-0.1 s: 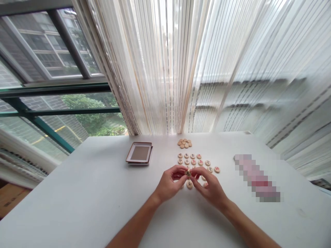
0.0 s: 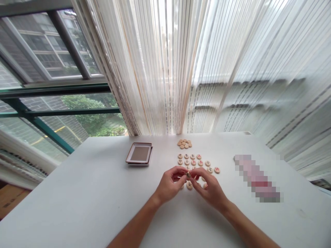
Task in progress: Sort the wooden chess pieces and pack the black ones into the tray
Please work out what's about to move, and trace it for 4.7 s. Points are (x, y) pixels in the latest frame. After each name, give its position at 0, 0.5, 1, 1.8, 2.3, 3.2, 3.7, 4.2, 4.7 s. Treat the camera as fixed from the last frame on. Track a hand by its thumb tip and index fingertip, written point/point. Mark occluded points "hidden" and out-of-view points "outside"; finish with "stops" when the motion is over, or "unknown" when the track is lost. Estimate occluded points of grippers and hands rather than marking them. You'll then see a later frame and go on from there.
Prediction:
left hand: (189, 177)/(189, 172) (189, 175)/(189, 171) (191, 179)/(190, 175) (190, 177)/(189, 175) (191, 179)/(189, 174) (191, 176)/(189, 175) (191, 177)/(191, 173) (193, 181)/(192, 171) (193, 185)/(196, 176)

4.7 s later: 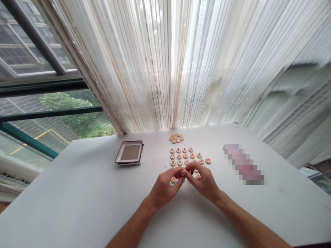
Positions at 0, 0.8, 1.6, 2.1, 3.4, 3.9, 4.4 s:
round wooden chess piece, black character: (184, 172) (180, 169) stops
left hand: (184, 178)/(186, 169) (182, 172)/(182, 167) (181, 173)/(182, 166) (184, 176)/(184, 168) (179, 170)/(180, 164) (180, 171)/(180, 168) (179, 169)/(182, 165)
right hand: (185, 171)/(186, 172) (185, 176)/(182, 171) (184, 175)/(182, 168) (186, 170)/(184, 169) (183, 173)/(182, 168) stops

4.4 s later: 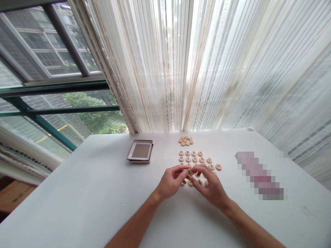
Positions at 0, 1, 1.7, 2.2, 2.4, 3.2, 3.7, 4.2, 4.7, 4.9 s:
round wooden chess piece, black character: (189, 172) (189, 173) (177, 162) (179, 165) (178, 163) (182, 172) (189, 170) (189, 170) (181, 170) (180, 172)
left hand: (189, 172)/(192, 168) (190, 173)/(190, 170) (178, 163)/(177, 160) (181, 165)/(180, 165) (178, 163)/(178, 160) (184, 170)/(184, 170) (189, 171)/(189, 170) (190, 173)/(189, 170) (181, 170)/(183, 168) (180, 171)/(182, 171)
right hand: (192, 177)/(191, 172) (194, 178)/(191, 174) (196, 173)/(194, 169) (203, 167)/(200, 163) (206, 165)/(203, 161) (206, 164)/(203, 160) (193, 175)/(190, 171) (194, 173)/(190, 171) (202, 168)/(198, 163) (202, 168)/(198, 163)

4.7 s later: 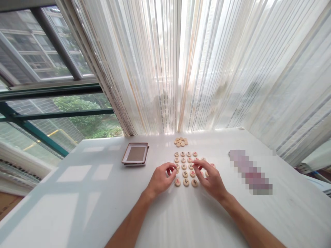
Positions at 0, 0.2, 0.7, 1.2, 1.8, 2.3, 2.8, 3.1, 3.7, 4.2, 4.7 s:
round wooden chess piece, red character: hidden hidden hidden hidden hidden (175, 142) (169, 147) (177, 163) (182, 174) (183, 172) (184, 175)
left hand: (176, 171)/(178, 169) (175, 172)/(177, 172) (175, 170)/(176, 172) (177, 174)/(178, 174) (175, 159)/(177, 160) (174, 144)/(178, 141) (170, 149)/(171, 149) (177, 163)/(177, 161) (183, 171)/(183, 173) (185, 176)/(185, 169) (183, 173)/(181, 174)
right hand: (196, 168)/(192, 163) (196, 168)/(192, 163) (196, 169)/(192, 163) (196, 169)/(191, 164) (197, 167)/(192, 165) (198, 166)/(193, 165) (197, 166)/(193, 165) (193, 172)/(190, 166) (186, 180)/(184, 173) (189, 178)/(185, 170) (188, 179)/(187, 170)

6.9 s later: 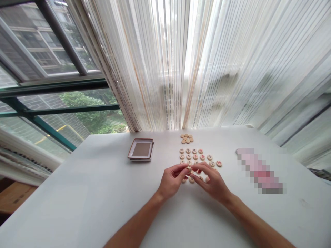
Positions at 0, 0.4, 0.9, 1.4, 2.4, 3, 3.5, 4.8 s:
round wooden chess piece, red character: (189, 169) (188, 169) (178, 162) (188, 169) (176, 160) (177, 163) (177, 163) hidden
left hand: (189, 170)/(190, 165) (190, 172)/(190, 166) (179, 160)/(179, 157) (189, 172)/(189, 165) (178, 159)/(177, 158) (178, 160)/(178, 160) (176, 159)/(177, 159) (194, 167)/(194, 167)
right hand: (194, 175)/(191, 168) (194, 174)/(190, 168) (195, 174)/(191, 167) (196, 173)/(192, 167) (204, 166)/(200, 163) (202, 167)/(199, 164) (203, 165)/(199, 163) (199, 173)/(195, 166)

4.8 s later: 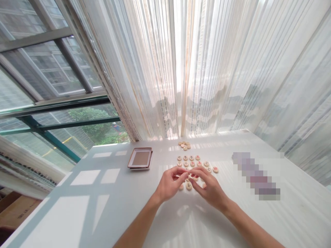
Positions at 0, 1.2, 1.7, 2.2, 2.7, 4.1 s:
left hand: (188, 174)/(189, 173) (187, 185)/(188, 175) (189, 188)/(190, 179) (188, 186)/(190, 177) (186, 185)/(188, 173) (185, 179)/(185, 174)
right hand: (193, 179)/(189, 173) (190, 181)/(188, 179) (189, 182)/(192, 183) (192, 180)/(190, 180) (190, 182)/(188, 178) (190, 183)/(187, 175)

